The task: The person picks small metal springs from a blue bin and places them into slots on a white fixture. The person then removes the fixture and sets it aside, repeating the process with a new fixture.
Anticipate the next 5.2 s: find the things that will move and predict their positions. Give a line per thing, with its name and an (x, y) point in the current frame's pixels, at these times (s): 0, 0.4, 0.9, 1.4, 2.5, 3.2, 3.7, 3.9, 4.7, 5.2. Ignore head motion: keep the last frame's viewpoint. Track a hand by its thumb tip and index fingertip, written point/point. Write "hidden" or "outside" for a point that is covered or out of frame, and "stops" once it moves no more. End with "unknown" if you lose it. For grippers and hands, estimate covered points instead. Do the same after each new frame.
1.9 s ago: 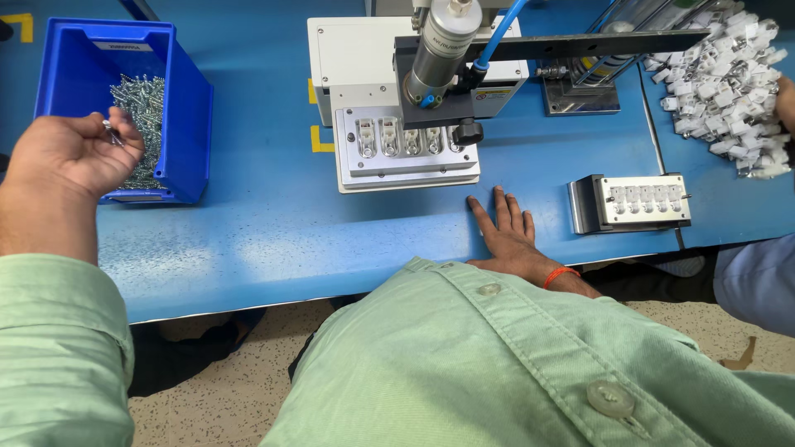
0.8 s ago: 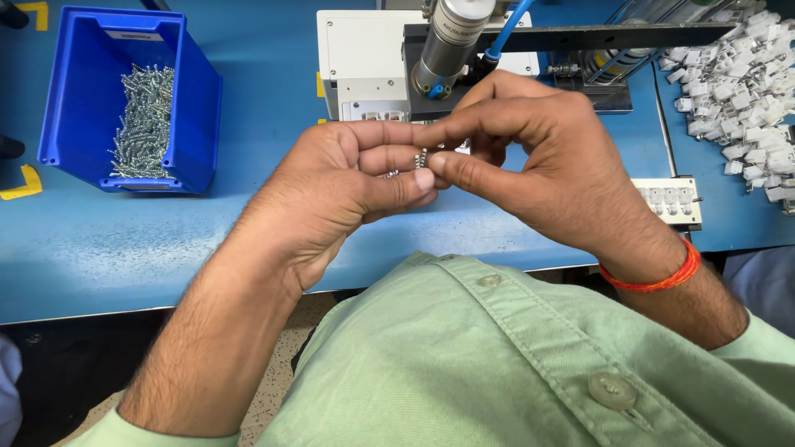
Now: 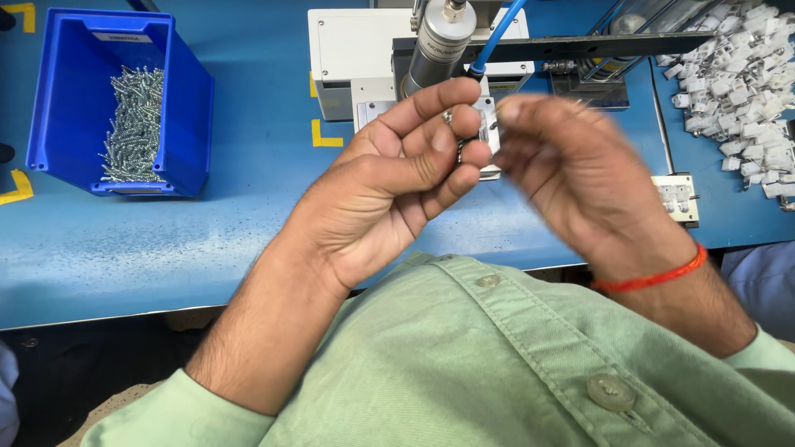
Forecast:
bunch of small metal springs: (453, 134) (434, 167) (442, 163) (431, 148) (432, 161) hidden hidden hidden (338, 159) (316, 127)
left hand: (456, 142)/(476, 97) (427, 170)/(446, 142) (433, 172)/(446, 155) (427, 150)/(441, 126) (426, 168)/(435, 152) (351, 167)/(357, 155) (302, 217)/(319, 191) (306, 209)/(309, 167) (336, 159)/(353, 115) (324, 130)/(337, 129)
right hand: (518, 113)/(507, 113) (497, 112)/(501, 100) (497, 123)/(492, 97) (501, 133)/(496, 123) (483, 114)/(482, 89) (416, 112)/(416, 101) (372, 131)/(373, 123) (359, 138)/(354, 118) (340, 164)/(330, 146) (334, 155)/(312, 112)

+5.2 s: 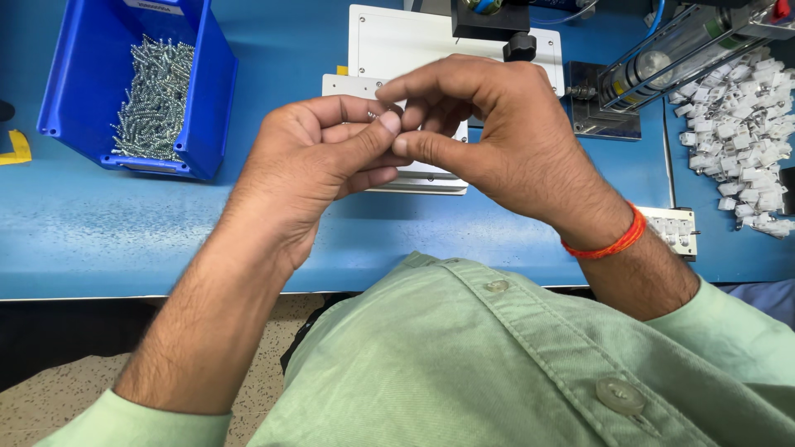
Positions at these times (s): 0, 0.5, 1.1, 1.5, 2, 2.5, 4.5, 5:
five-slot metal fixture with white parts: (401, 142) (401, 142) (401, 142) (401, 142) (401, 142) (401, 142) (71, 89) outside
bunch of small metal springs: (379, 115) (391, 120) (347, 122) (336, 143) (379, 152) hidden hidden hidden
left hand: (390, 119)/(395, 121) (408, 125)/(400, 111) (345, 123)/(355, 116) (328, 151)/(344, 148) (373, 151)/(387, 157) (316, 139)/(329, 140) (222, 439)/(231, 434) (224, 375)/(231, 373)
right hand: (397, 144)/(383, 100) (405, 108)/(404, 100) (409, 99)/(410, 89) (396, 126)/(400, 116) (391, 156)/(384, 146) (376, 115)/(379, 105) (56, 150)/(44, 67) (323, 249)/(306, 225)

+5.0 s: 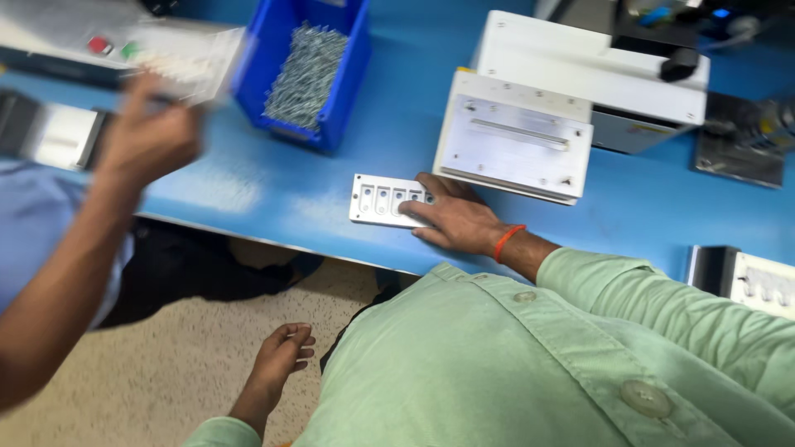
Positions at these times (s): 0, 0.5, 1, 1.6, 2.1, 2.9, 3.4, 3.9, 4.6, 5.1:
empty five-slot metal fixture: (400, 202) (658, 213) (686, 210) outside outside hidden hidden hidden hidden hidden
five-slot metal fixture with white parts: hidden outside outside outside (751, 245) (522, 146) (511, 147) stops
left hand: (305, 326)/(308, 328) (339, 306)/(340, 309) (361, 294)/(361, 297) (352, 304)/(352, 308) (352, 290)/(353, 294) (339, 326)/(341, 330) (341, 305)/(341, 307) (365, 300)/(359, 311) (323, 100)/(330, 77) (312, 67)/(317, 68)
right hand: (420, 233)/(409, 208) (630, 234)/(635, 218) (608, 238)/(644, 229) (692, 240)/(711, 192) (691, 284)/(684, 226) (510, 188)/(513, 108) unknown

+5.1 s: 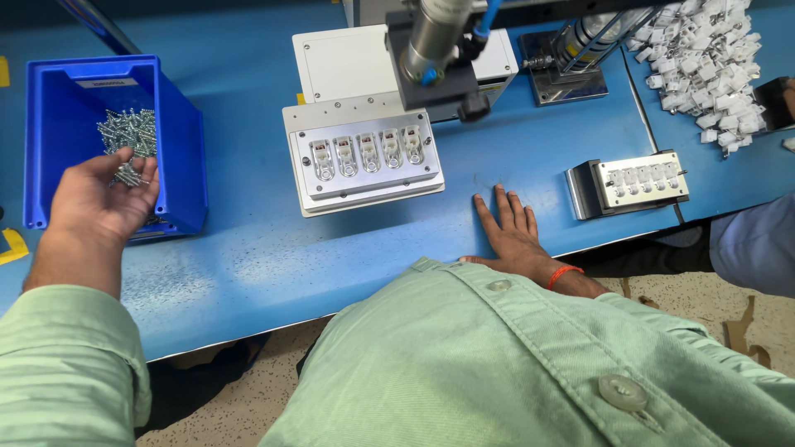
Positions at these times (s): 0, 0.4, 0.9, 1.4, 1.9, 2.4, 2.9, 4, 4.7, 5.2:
bunch of small metal springs: (128, 174) (119, 160) (104, 177) (180, 130) (419, 167) (429, 171) (465, 159) (369, 195) (397, 188) (372, 189)
left hand: (119, 154)/(130, 150) (117, 165)/(109, 147) (96, 159)/(100, 145) (202, 131)/(203, 106) (432, 176)/(445, 137) (446, 181)/(447, 168) (467, 158)/(479, 167) (378, 204)/(392, 199) (379, 164)/(400, 162) (366, 178)/(387, 147)
right hand: (462, 265)/(476, 200) (459, 263)/(474, 200) (458, 264)/(471, 200) (497, 219)/(492, 213) (432, 171)/(428, 147) (454, 177)/(457, 165) (499, 141)/(483, 153) (466, 111)/(468, 105) (519, 119)/(513, 115) (481, 123)/(481, 114)

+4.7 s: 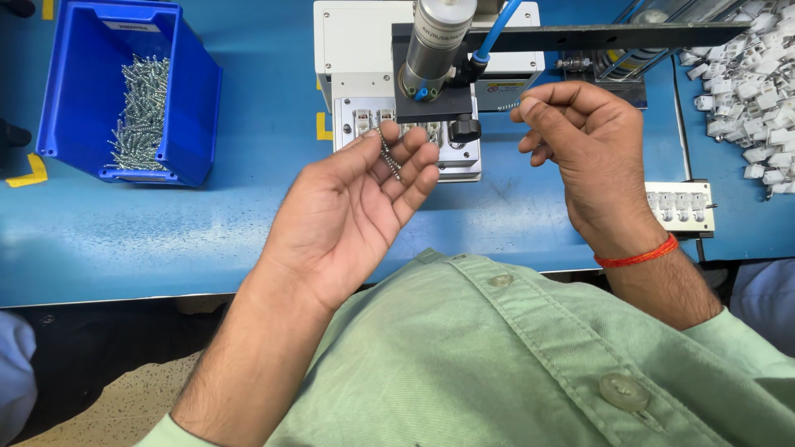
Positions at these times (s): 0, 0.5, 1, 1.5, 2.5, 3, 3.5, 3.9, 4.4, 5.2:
bunch of small metal springs: (389, 159) (365, 157) (349, 164) (331, 184) (385, 152) (487, 142) hidden hidden hidden hidden
bunch of small metal springs: hidden hidden hidden hidden hidden hidden hidden hidden (129, 124) (228, 158)
left hand: (374, 132)/(395, 133) (358, 144)/(387, 117) (342, 145)/(368, 124) (321, 153)/(342, 143) (387, 160)/(401, 149) (477, 164)/(484, 136) (334, 175)/(349, 177) (163, 119)/(140, 115) (148, 125)/(140, 128) (368, 138)/(381, 155)
right hand: (530, 107)/(525, 103) (492, 107)/(494, 99) (484, 119)/(484, 110) (520, 94)/(511, 96) (509, 117)/(517, 99) (508, 152)/(503, 134) (497, 126)/(496, 103) (515, 127)/(522, 102) (511, 133)/(513, 116) (419, 117)/(417, 103)

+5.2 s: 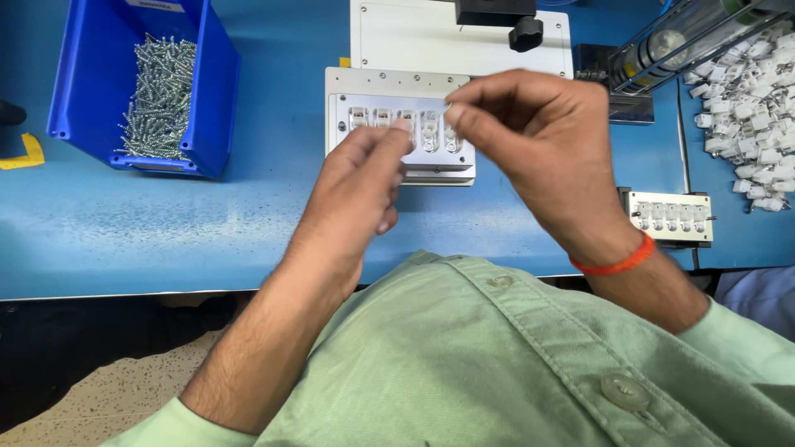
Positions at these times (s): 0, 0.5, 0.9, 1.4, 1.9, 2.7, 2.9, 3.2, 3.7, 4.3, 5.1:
five-slot metal fixture with white parts: (405, 130) (405, 130) (405, 130) (405, 130) (405, 130) (405, 130) (405, 130) (405, 130) (405, 130) (290, 103) (116, 97)
bunch of small metal springs: (240, 150) (346, 189) (348, 173) (357, 167) (405, 146) (358, 162) (377, 153) hidden hidden hidden hidden
left hand: (400, 139)/(409, 156) (353, 199)/(366, 171) (356, 178)/(371, 157) (365, 174)/(376, 157) (388, 140)/(398, 129) (363, 168)/(375, 154) (375, 165)/(378, 136) (365, 146)/(359, 119) (300, 163)/(306, 149) (306, 142)/(315, 134) (97, 108)/(107, 103)
right hand: (455, 121)/(451, 108) (419, 124)/(424, 112) (421, 123)/(425, 113) (420, 127)/(424, 114) (415, 150)/(413, 129) (381, 136)/(380, 117) (387, 160)/(379, 143) (393, 126)/(392, 115) (366, 143)/(373, 112) (319, 162)/(306, 50) (540, 248)/(539, 172)

